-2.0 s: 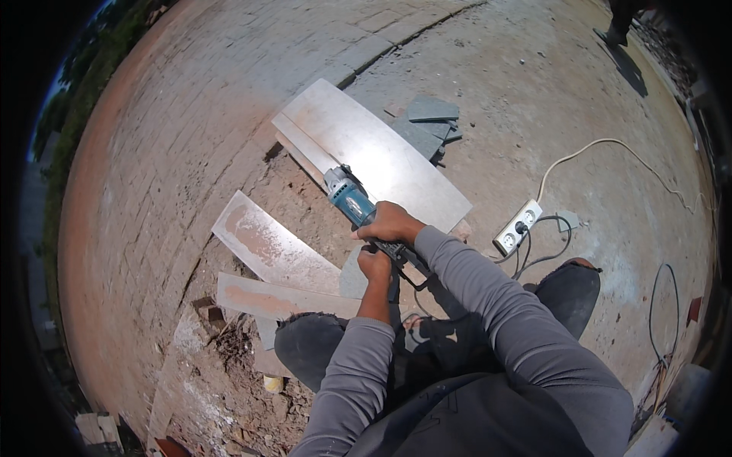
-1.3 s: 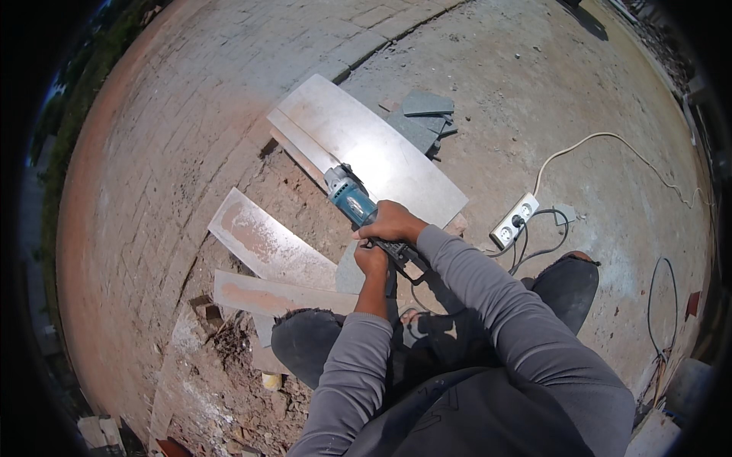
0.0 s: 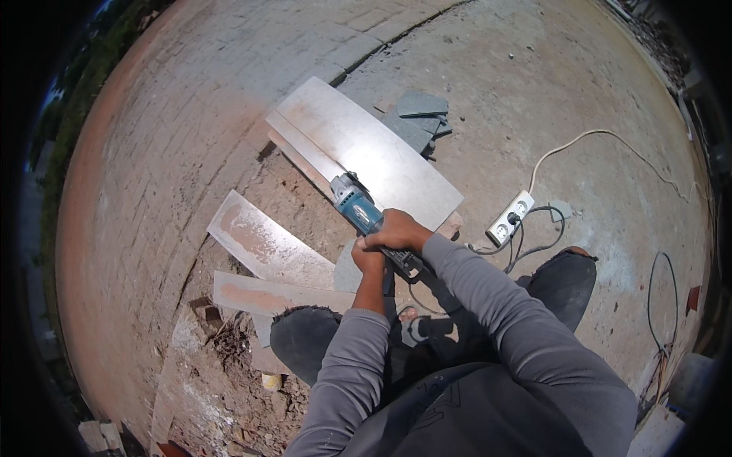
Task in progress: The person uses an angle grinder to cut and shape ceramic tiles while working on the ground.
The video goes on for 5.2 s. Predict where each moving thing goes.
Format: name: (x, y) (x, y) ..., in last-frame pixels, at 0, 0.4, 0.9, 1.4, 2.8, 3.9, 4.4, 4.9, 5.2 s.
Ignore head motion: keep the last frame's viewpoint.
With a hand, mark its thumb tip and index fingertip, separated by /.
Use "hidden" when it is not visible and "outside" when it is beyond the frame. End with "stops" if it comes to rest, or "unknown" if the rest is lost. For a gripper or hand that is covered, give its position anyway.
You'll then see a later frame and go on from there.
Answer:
teal angle grinder: (364, 215) (397, 185) (460, 156) (481, 133) (489, 125) (473, 126) (470, 127) (464, 124) (464, 123)
narrow white tile strip: (280, 298) (280, 298) (280, 298) (280, 298) (284, 292) (221, 342) (252, 321) (261, 311) (268, 313)
rounded grey stone piece: (347, 271) (347, 271) (347, 271) (347, 271) (347, 271) (347, 271) (347, 271) (347, 271) (365, 266)
left hand: (374, 235)/(374, 234) (368, 221)/(357, 224) (490, 225)/(459, 197) (436, 247)/(386, 212) (299, 308)/(305, 310) (212, 349)/(219, 338) (243, 341)/(253, 341) (267, 309)/(258, 313) (355, 260)/(342, 250)
right hand: (365, 243)/(387, 231) (397, 217)/(403, 212) (458, 166)/(454, 176) (480, 143)/(472, 156) (491, 134)/(482, 147) (471, 137)/(466, 147) (469, 135)/(464, 151) stops

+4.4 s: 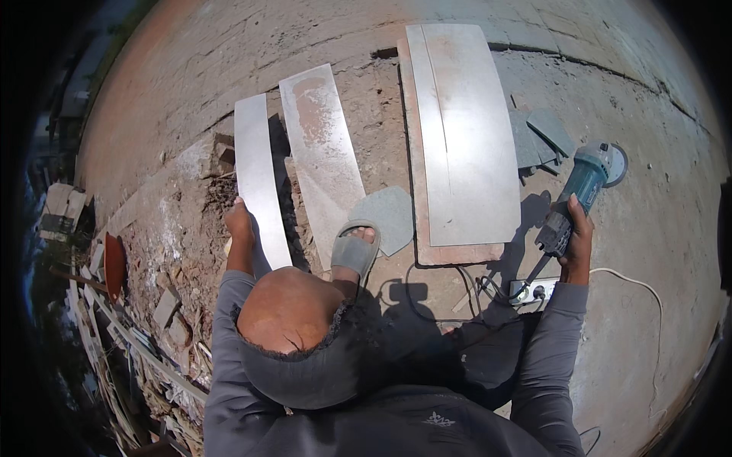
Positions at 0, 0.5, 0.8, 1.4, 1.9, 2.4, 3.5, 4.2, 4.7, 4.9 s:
teal angle grinder: (581, 191) (579, 183) (579, 183) (585, 190) (588, 197) (594, 213) (591, 200) (577, 182) (542, 166) (536, 172)
narrow white tile strip: (258, 186) (273, 184) (279, 189) stops
wide white tile strip: (324, 154) (324, 154) (324, 154) (324, 154) (325, 160) (326, 155) (229, 168) (232, 167) (242, 177) (242, 177)
rounded grey stone piece: (387, 218) (387, 218) (394, 219) (346, 159) (277, 132) stops
left hand: (238, 198)/(247, 203) (280, 186)/(269, 183) (388, 205)/(385, 187) (326, 150)/(322, 150) (301, 170)/(286, 174) (312, 172)/(298, 181) (205, 166)/(202, 178) (284, 115)/(272, 108) (344, 253)/(347, 243) (333, 266)/(340, 254)
right hand: (575, 196)/(558, 203) (572, 190)/(555, 197) (572, 193)/(556, 199) (580, 201)/(563, 206) (580, 207)/(564, 211) (583, 222)/(571, 224) (578, 211)/(568, 214) (563, 189)/(556, 196) (529, 177)/(523, 189) (524, 184)/(520, 193)

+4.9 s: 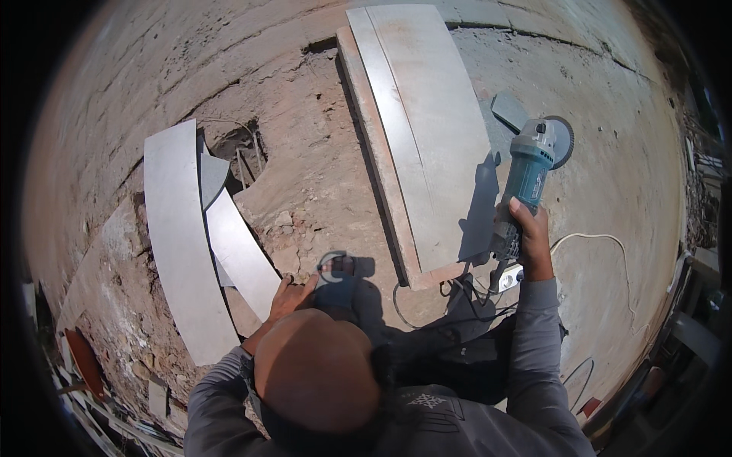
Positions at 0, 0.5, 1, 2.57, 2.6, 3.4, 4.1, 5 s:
teal angle grinder: (525, 183) (545, 191) (511, 167) (422, 80) (422, 79) (401, 52) (386, 41) (357, 29)
left hand: (309, 304)/(311, 288) (297, 325)/(291, 302) (392, 216)/(384, 183) (407, 170)/(398, 139) (407, 171)/(398, 140) (402, 142)/(392, 122) (391, 114)/(386, 120) (392, 145)/(358, 104)
right hand: (516, 200)/(506, 203) (533, 208)/(526, 207) (499, 184)/(493, 184) (409, 97)/(408, 107) (408, 97)/(408, 107) (377, 69)/(392, 75) (362, 61)/(379, 67) (334, 52)/(358, 56)

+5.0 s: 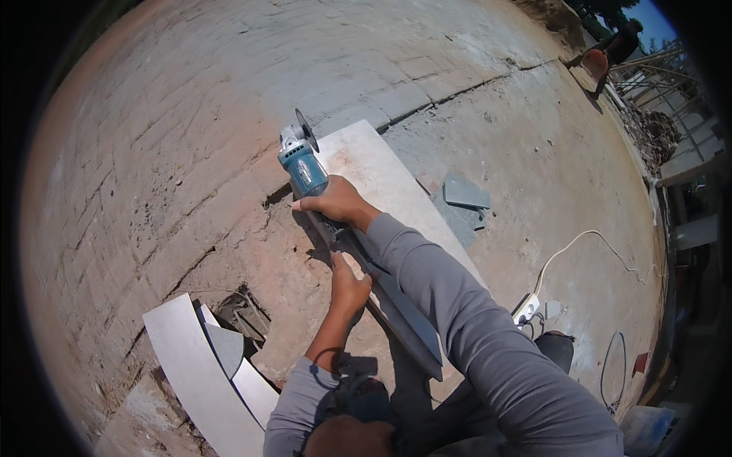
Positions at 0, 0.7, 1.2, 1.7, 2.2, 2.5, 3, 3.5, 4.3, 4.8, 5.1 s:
right hand: (297, 208)/(316, 199) (289, 202)/(315, 192) (290, 201)/(316, 193) (289, 201)/(317, 192) (289, 200)/(316, 194) (291, 201)/(316, 194) (290, 202)/(317, 196) (294, 205)/(319, 199) (298, 210)/(321, 205) (302, 217)/(326, 209) (305, 222)/(328, 213)

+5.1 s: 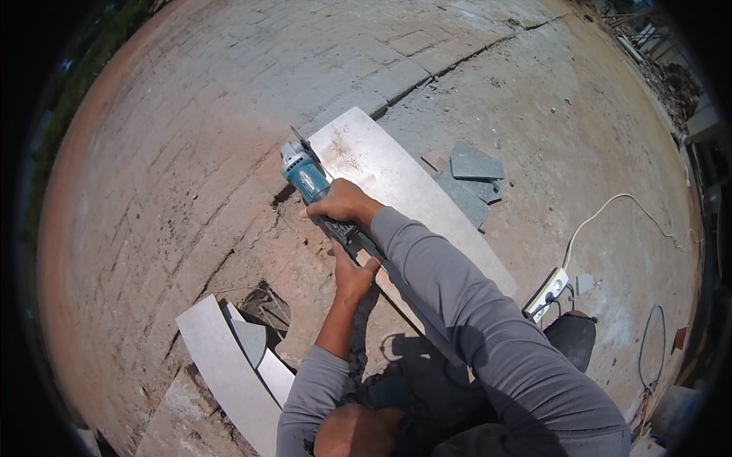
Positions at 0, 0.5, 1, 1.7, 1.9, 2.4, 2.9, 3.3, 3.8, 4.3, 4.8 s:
teal angle grinder: (311, 183) (312, 183) (318, 190) (320, 191) (322, 196) (324, 198) (329, 205) (329, 206) (334, 211) (336, 212) (340, 218)
left hand: (375, 259)/(343, 236) (375, 258)/(343, 234) (377, 257)/(342, 237) (390, 271)/(367, 260) (390, 271)/(370, 260) (391, 269)/(369, 259) (391, 271)/(372, 261) (388, 271)/(370, 263) (394, 278)/(380, 272) stops
right hand: (306, 217)/(332, 204) (306, 215)/(332, 205) (315, 226)/(341, 213) (316, 226)/(342, 212) (318, 230)/(345, 216) (320, 233)/(347, 219) (327, 241)/(354, 225) (328, 241)/(354, 225) (333, 247)/(360, 229) (336, 248)/(361, 232) (341, 255)/(365, 238)

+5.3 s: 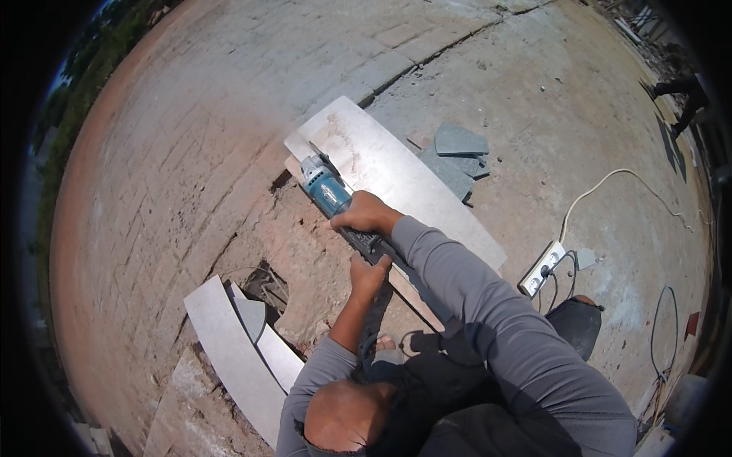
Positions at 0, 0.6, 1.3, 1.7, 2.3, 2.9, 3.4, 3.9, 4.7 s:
teal angle grinder: (332, 197) (336, 203) (340, 207) (342, 209) (348, 214) (350, 217) (355, 223) (357, 225) (363, 231)
left hand: (389, 257)/(376, 251) (392, 262)/(381, 255) (391, 265)/(378, 258) (390, 266)/(379, 257) (399, 272)/(385, 264) (398, 273)/(386, 265) (399, 273)/(385, 263) (407, 282)/(389, 269) (405, 280)/(391, 270)
right hand: (330, 227)/(354, 215) (336, 235)/(361, 222) (340, 240)/(364, 227) (342, 242)/(366, 228) (346, 249)/(370, 232) (349, 252)/(374, 238) (355, 258)/(378, 244) (357, 262)/(380, 245) (363, 267)/(386, 251)

